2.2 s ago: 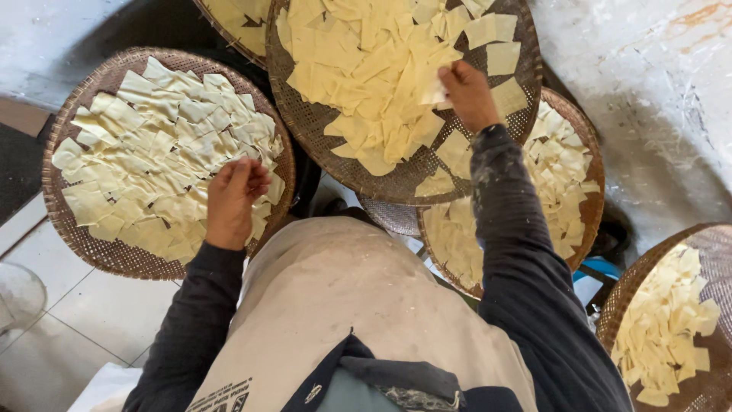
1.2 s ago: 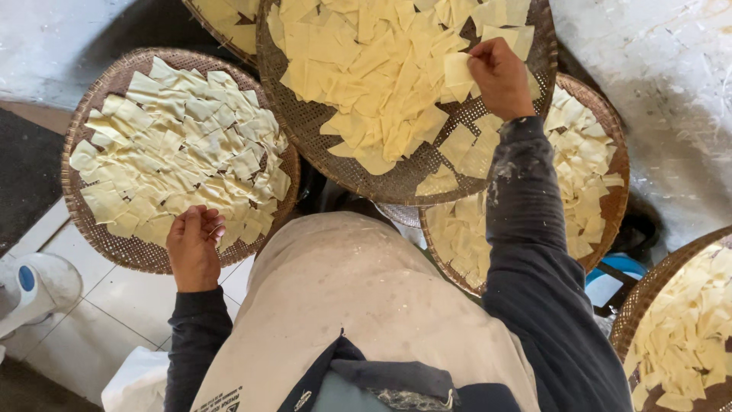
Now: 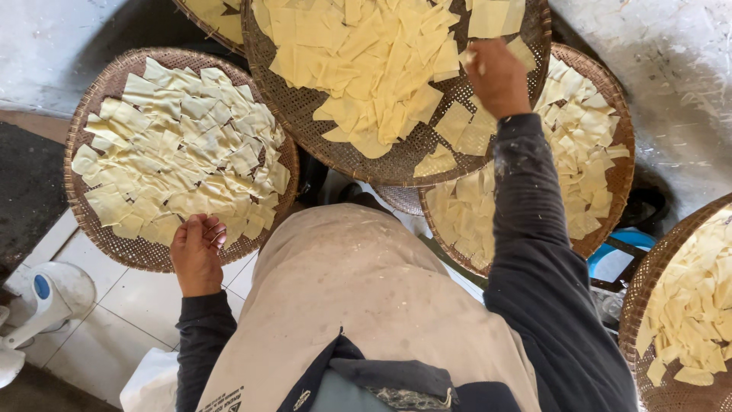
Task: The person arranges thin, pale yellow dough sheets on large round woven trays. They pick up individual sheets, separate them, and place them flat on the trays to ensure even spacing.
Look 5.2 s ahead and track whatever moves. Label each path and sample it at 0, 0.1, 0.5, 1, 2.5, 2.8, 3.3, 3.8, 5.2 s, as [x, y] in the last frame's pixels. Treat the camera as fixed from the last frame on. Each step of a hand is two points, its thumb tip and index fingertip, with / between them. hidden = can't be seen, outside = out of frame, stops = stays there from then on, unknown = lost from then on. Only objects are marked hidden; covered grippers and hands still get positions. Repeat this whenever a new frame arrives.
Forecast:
pale yellow dough sheet: hidden hidden hidden [418, 42] [413, 148] [446, 132] [432, 144] stops
pale yellow dough sheet: hidden hidden hidden hidden hidden hidden [412, 51] [408, 71] [348, 131]
left hand: [192, 219]/[202, 218] [191, 217]/[202, 218] [191, 227]/[201, 225] [188, 234]/[199, 232] [386, 138]/[394, 135] [341, 124]/[346, 117] [269, 167]/[272, 158] [253, 178]/[253, 168] [331, 133]/[345, 127]
right hand: [469, 63]/[471, 56] [455, 82]/[456, 82] [425, 45]/[418, 31] [425, 47]/[421, 37] [436, 135]/[431, 131] [451, 141]/[445, 135] [409, 50]/[415, 38] [413, 55]/[416, 50] [351, 124]/[346, 120]

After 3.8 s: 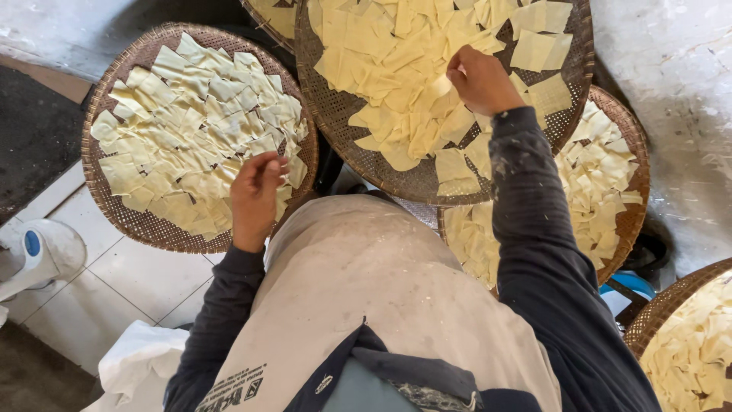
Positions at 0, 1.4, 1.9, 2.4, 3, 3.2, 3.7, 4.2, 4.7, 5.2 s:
pale yellow dough sheet: [441, 86] [372, 134] [357, 100] [344, 99] stops
pale yellow dough sheet: hidden hidden hidden hidden [365, 73] [370, 79] [380, 140] [413, 150] [431, 172] [424, 173]
left hand: [274, 163]/[275, 154] [358, 133]/[373, 129] [317, 121]/[321, 116] [273, 151]/[277, 146] [270, 161]/[275, 156] [271, 159]/[274, 152] [371, 136]/[377, 130] [397, 149]/[401, 124] [345, 132]/[344, 112] [307, 140]/[305, 124]
right hand: [451, 70]/[454, 66] [380, 127]/[376, 122] [359, 85]/[366, 88] [377, 119]/[386, 110] [369, 74]/[368, 65] [368, 79]/[372, 72] [388, 141]/[383, 117] [421, 149]/[421, 132] [438, 173]/[435, 161] [417, 119]/[423, 114]

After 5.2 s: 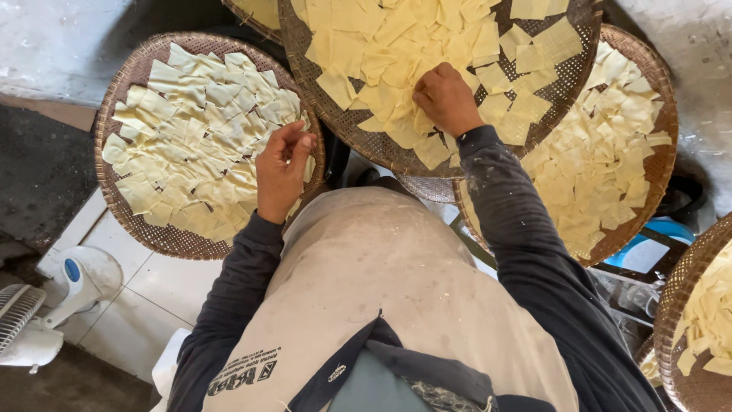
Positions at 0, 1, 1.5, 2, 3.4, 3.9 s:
pale yellow dough sheet: [416, 95] [404, 132] [404, 130] [392, 139] [373, 145] [373, 145]
pale yellow dough sheet: hidden hidden hidden hidden [384, 104] [484, 24]
left hand: [306, 140]/[301, 124] [402, 124]/[405, 113] [397, 119]/[395, 100] [380, 151]/[381, 131] [360, 96]/[361, 90] [270, 133]/[272, 127]
right hand: [417, 97]/[422, 90] [417, 121]/[414, 116] [419, 122]/[412, 111] [427, 143]/[420, 138] [402, 97]/[399, 90] [485, 24]/[485, 16]

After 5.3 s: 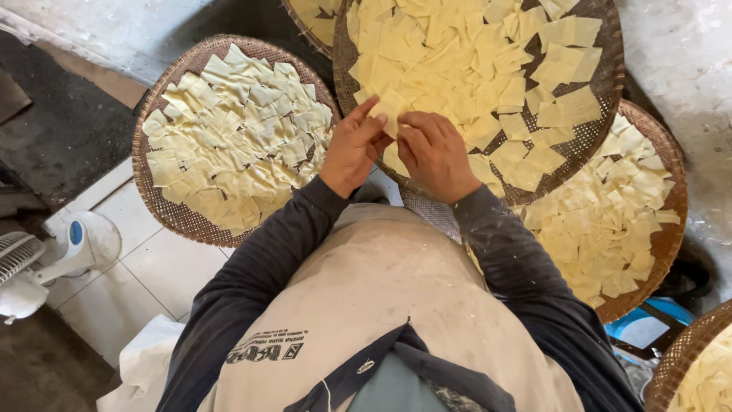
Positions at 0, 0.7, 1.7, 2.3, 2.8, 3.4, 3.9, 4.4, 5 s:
pale yellow dough sheet: [390, 111] [382, 123] [391, 132] hidden hidden hidden hidden hidden hidden
pale yellow dough sheet: hidden hidden [431, 53] [390, 123] [402, 132] [564, 108] [564, 108] [564, 108] hidden
pale yellow dough sheet: hidden hidden hidden hidden hidden hidden [491, 60] [497, 53] [430, 142]
left hand: [378, 114]/[378, 98] [376, 107]/[369, 80] [267, 170]/[261, 156] [377, 120]/[389, 112] [388, 123]/[389, 121] [269, 148]/[273, 145] [260, 166]/[265, 161] [274, 156]/[278, 151] [422, 135]/[428, 125]
right hand: [402, 142]/[403, 132] [389, 119]/[393, 106] [433, 55]/[435, 43] [399, 151]/[404, 139] [428, 127]/[420, 131] [601, 88]/[604, 88] [488, 61]/[498, 65] [507, 44]/[507, 48] [437, 150]/[441, 128]

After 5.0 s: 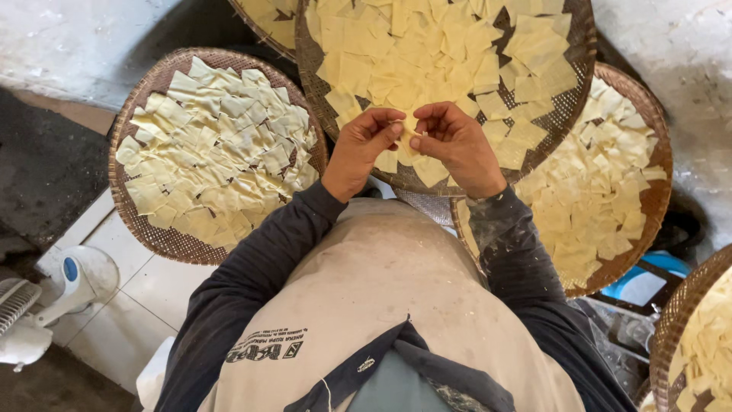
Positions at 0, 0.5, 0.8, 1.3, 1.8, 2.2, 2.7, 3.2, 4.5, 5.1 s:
pale yellow dough sheet: [407, 133] [390, 129] [394, 129] [387, 135] [393, 136] [398, 141] [395, 141] [403, 142] [545, 84] [546, 79]
left hand: [398, 127]/[403, 116] [384, 132]/[396, 125] [384, 134]/[389, 123] [378, 128]/[384, 121] [385, 135]/[389, 129] [385, 134]/[389, 129] [381, 126]/[383, 121] [386, 142]/[386, 120] [273, 151]/[275, 146] [252, 166]/[255, 159]
right hand: [415, 140]/[416, 118] [403, 145]/[403, 120] [409, 133]/[415, 116] [395, 145]/[405, 126] [407, 136]/[417, 117] [409, 137]/[415, 117] [419, 130]/[414, 118] [420, 128]/[416, 116] [551, 101]/[544, 88] [435, 74]/[444, 62]

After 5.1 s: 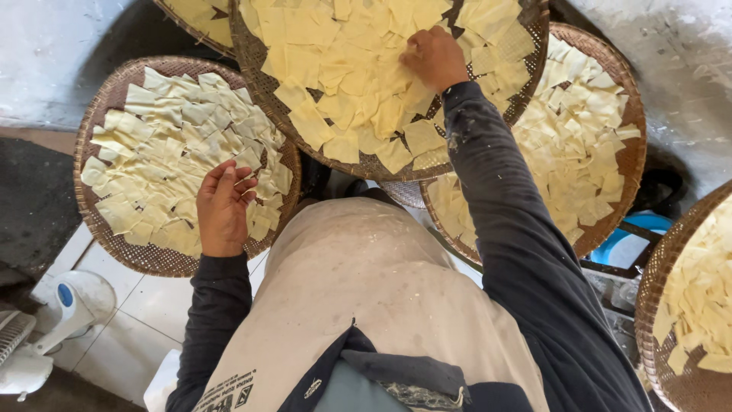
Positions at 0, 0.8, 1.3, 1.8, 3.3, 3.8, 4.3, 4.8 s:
pale yellow dough sheet: [408, 55] [445, 65] [476, 68] [473, 67] hidden hidden hidden hidden
pale yellow dough sheet: hidden hidden hidden [390, 62] [412, 73] [437, 118] [436, 110] [436, 110]
left hand: [230, 172]/[232, 165] [225, 175]/[228, 169] [232, 170]/[234, 163] [213, 180]/[217, 175] [210, 178]/[214, 173] [213, 172]/[217, 168] [206, 178]/[210, 173] [206, 176]/[208, 170]
right hand: [406, 55]/[413, 42] [454, 48]/[446, 47] [480, 58]/[489, 55] [388, 68]/[389, 60] [422, 63]/[431, 62] [436, 119]/[441, 117] [412, 73]/[411, 65] [406, 63]/[407, 61]

